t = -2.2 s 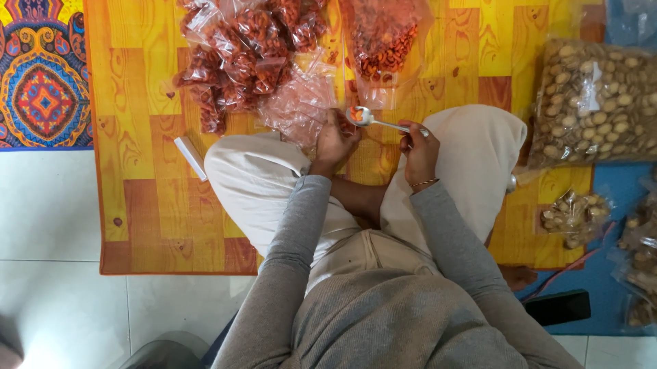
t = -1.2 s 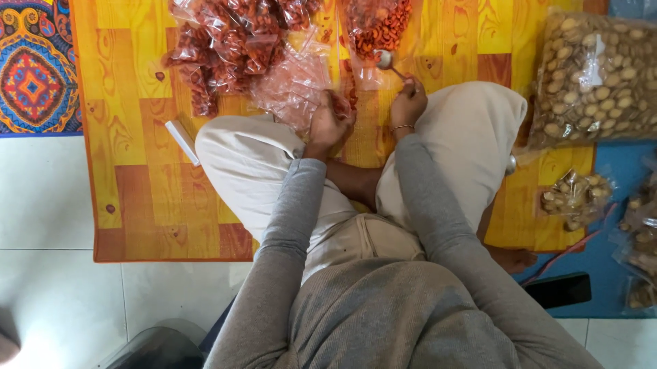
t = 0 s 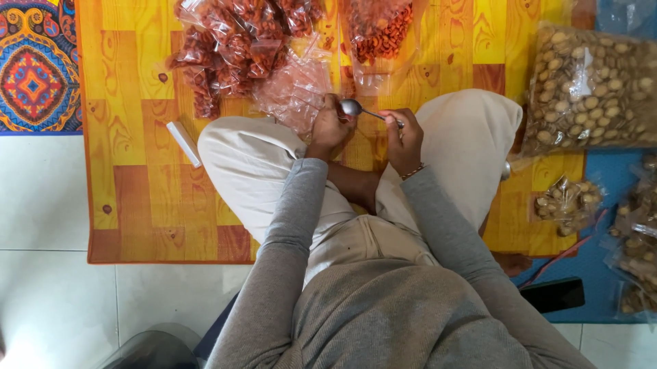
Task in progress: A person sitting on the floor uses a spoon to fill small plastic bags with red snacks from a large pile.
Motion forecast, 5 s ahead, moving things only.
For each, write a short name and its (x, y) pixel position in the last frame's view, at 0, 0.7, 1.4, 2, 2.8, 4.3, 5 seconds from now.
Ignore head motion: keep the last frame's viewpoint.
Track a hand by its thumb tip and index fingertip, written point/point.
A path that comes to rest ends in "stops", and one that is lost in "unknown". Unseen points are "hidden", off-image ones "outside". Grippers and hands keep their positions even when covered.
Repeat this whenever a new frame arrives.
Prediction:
metal spoon: (370, 113) (388, 74) (382, 73) (378, 78) (395, 84) (393, 83) (382, 76)
right hand: (390, 113)/(381, 109) (402, 85)/(396, 79) (398, 85)/(393, 79) (395, 90)/(390, 83) (425, 94)/(414, 88) (410, 89)/(404, 85) (403, 89)/(397, 82)

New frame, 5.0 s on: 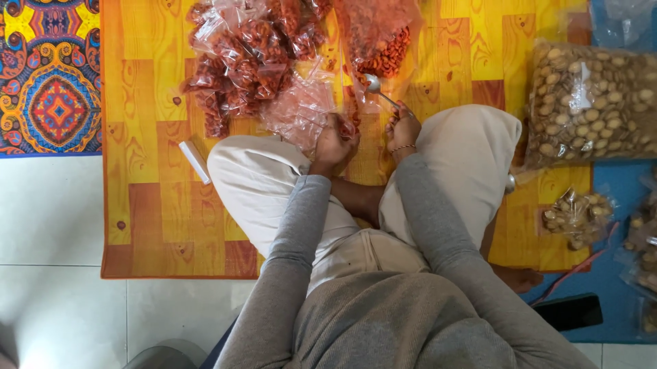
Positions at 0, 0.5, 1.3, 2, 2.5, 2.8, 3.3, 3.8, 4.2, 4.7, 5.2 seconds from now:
metal spoon: (383, 95) (394, 109) (394, 100) (385, 94) (381, 98) (383, 96) (394, 105) (385, 109) (385, 100) (382, 95) (382, 95)
small clear bag of red snacks: (347, 127) (349, 125) (348, 124) (349, 125) (349, 125) (349, 125) (349, 125) (348, 123) (348, 122) (354, 125) (360, 119)
left hand: (360, 135)/(346, 124) (360, 135)/(345, 121) (360, 133)/(344, 120) (360, 134)/(344, 122) (359, 133)/(346, 122) (359, 134)/(345, 122) (361, 133)/(345, 121) (360, 130)/(344, 119) (364, 129)/(345, 117) (370, 139)/(352, 116) (368, 138)/(359, 120)
right hand: (403, 107)/(397, 101) (423, 113)/(413, 109) (408, 108)/(404, 104) (404, 106)/(398, 101) (398, 108)/(393, 101) (401, 108)/(395, 102) (422, 114)/(412, 108) (406, 124)/(400, 116) (381, 121)/(392, 104) (367, 125)/(364, 129) (377, 117)/(372, 120)

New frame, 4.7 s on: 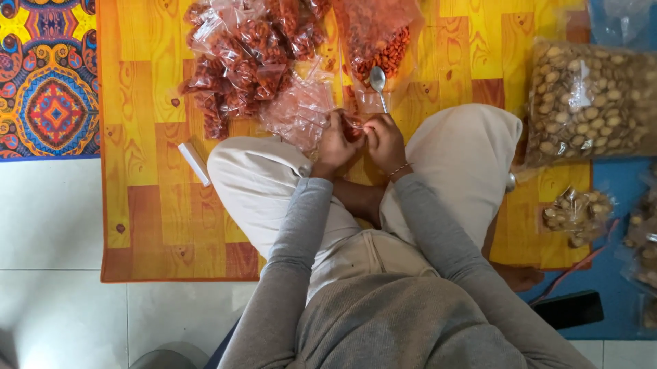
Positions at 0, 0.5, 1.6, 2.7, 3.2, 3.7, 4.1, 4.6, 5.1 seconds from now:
small clear bag of red snacks: (353, 125) (359, 118) (356, 134) (359, 141) (359, 138) (359, 140) (358, 140) (359, 144) (359, 146)
left hand: (369, 139)/(351, 116) (368, 137)/(359, 120) (364, 132)/(365, 123) (354, 126)/(357, 124) (349, 124)/(351, 121) (353, 126)/(353, 124) (353, 125)/(355, 122) (356, 126)/(358, 124) (356, 126)/(358, 127)

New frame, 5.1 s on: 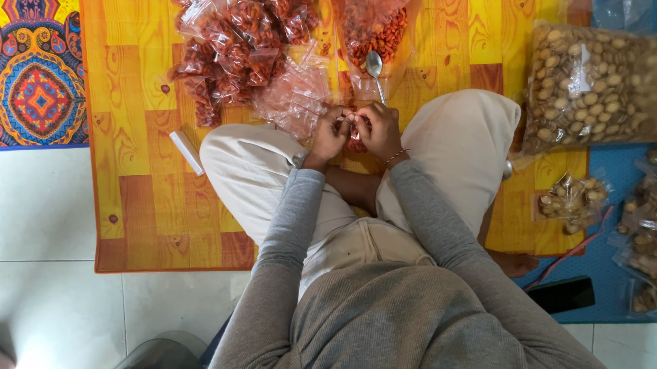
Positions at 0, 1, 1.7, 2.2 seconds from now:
small clear bag of red snacks: (354, 132) (337, 122) (353, 114) (354, 112)
left hand: (351, 112)/(353, 113) (333, 104)/(340, 104) (356, 120)/(349, 105) (354, 117)/(351, 111)
right hand: (354, 117)/(356, 116) (361, 107)/(357, 107) (363, 102)/(365, 99) (359, 115)/(363, 105)

